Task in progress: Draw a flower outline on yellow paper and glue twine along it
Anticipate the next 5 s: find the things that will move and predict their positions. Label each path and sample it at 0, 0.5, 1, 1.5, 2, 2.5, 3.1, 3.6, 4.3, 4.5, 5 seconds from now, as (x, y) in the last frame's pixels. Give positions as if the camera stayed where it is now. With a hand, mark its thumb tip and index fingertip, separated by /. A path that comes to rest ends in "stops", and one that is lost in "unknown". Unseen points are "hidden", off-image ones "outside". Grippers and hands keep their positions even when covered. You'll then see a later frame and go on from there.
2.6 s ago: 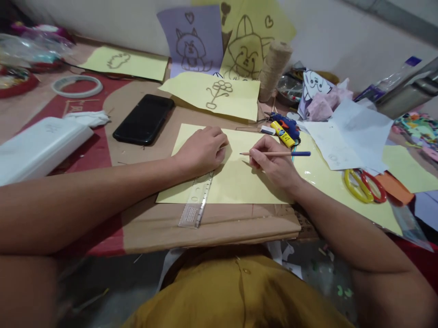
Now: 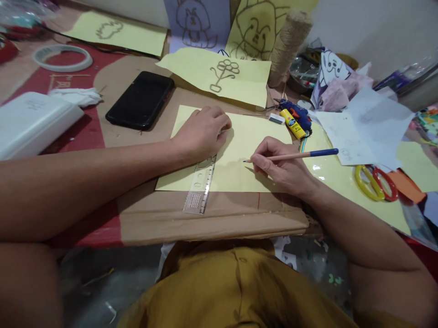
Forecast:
wooden pencil with blue end: (291, 157) (287, 153) (325, 117) (279, 129) (312, 168) (276, 196) (285, 201) (286, 199) (278, 196) (284, 198) (286, 189)
small white eraser: (276, 118) (276, 118) (276, 118) (273, 116) (275, 154) (242, 183) (250, 187) (249, 187) (239, 187) (247, 191) (251, 186)
left hand: (225, 131)/(229, 132) (228, 131)/(234, 132) (229, 133)/(231, 135) (229, 133)/(231, 136) (231, 134)/(233, 135) (234, 137)/(235, 133) stops
right hand: (243, 160)/(256, 165) (249, 152)/(252, 157) (303, 114)/(301, 113) (274, 120)/(271, 119) (258, 157)/(260, 149) (235, 187)/(236, 186) (243, 190)/(241, 191) (244, 189)/(242, 191) (238, 190)/(236, 191) (242, 191)/(242, 195) (245, 186)/(243, 189)

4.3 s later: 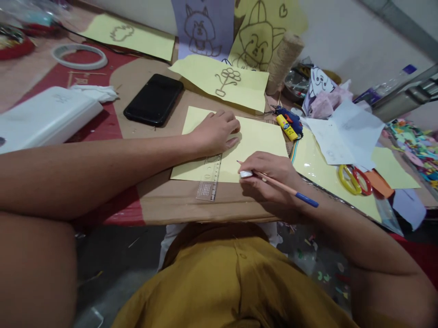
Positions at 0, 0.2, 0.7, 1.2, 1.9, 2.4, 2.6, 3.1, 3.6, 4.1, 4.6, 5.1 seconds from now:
wooden pencil with blue end: (277, 183) (282, 186) (283, 179) (288, 180) (286, 181) (302, 181) (328, 175) (271, 173) (272, 177) (280, 179) (285, 183) (291, 185)
small white eraser: (246, 174) (252, 179) (255, 175) (259, 175) (257, 177) (270, 177) (291, 168) (245, 168) (245, 171) (252, 172) (256, 176) (260, 177)
right hand: (243, 179)/(241, 180) (246, 181)/(245, 185) (248, 178)/(247, 180) (249, 179)/(249, 181) (249, 182)/(248, 183) (261, 181)/(261, 183) (282, 173)/(285, 172) (239, 173)/(239, 174) (243, 177)/(242, 178) (247, 175)/(246, 177) (251, 176)/(247, 179) (253, 178)/(250, 180)

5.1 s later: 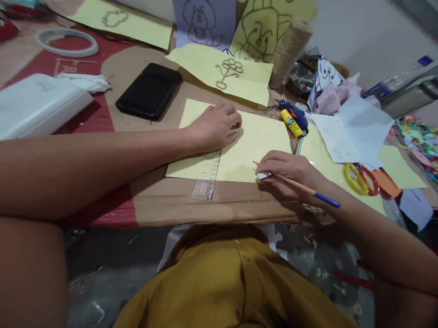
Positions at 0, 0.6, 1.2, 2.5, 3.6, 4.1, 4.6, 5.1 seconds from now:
wooden pencil with blue end: (296, 184) (278, 179) (281, 180) (352, 167) (289, 156) (289, 154) stops
small white eraser: (263, 175) (245, 171) (250, 174) (291, 158) hidden hidden hidden hidden
right hand: (255, 176)/(252, 179) (244, 178)/(242, 179) (245, 180)/(244, 182) (300, 149)/(296, 145) (243, 162)/(257, 168) (245, 158)/(259, 166) (248, 151)/(260, 162) (247, 152)/(259, 162)

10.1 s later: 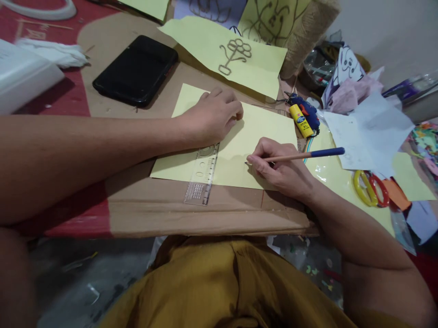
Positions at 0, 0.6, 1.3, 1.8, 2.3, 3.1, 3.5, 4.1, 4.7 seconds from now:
wooden pencil with blue end: (296, 157) (289, 155) (284, 155) (287, 160) (291, 164) (309, 160) (305, 163) (293, 163) (333, 140)
right hand: (238, 159)/(259, 165) (237, 159)/(252, 165) (231, 160)/(247, 166) (232, 164)/(248, 170) (235, 169)/(249, 176) (249, 170)/(267, 175) (249, 170)/(263, 175) (237, 171)/(251, 175) (286, 121)/(284, 142)

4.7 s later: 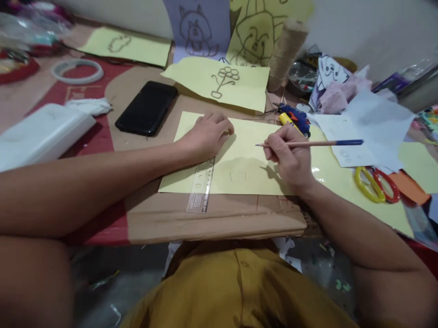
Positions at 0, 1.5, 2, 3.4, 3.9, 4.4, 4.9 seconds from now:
wooden pencil with blue end: (309, 144) (283, 152) (286, 149) (272, 158) (270, 158) (270, 160) (275, 160)
left hand: (226, 134)/(231, 135) (227, 135)/(227, 135) (227, 130)/(226, 133) (215, 133)/(217, 136) stops
right hand: (265, 133)/(271, 149) (263, 134)/(261, 132) (264, 131)/(261, 129) (251, 148)/(252, 148) (251, 150)/(250, 148) (251, 150)/(251, 149) (248, 151)/(253, 157)

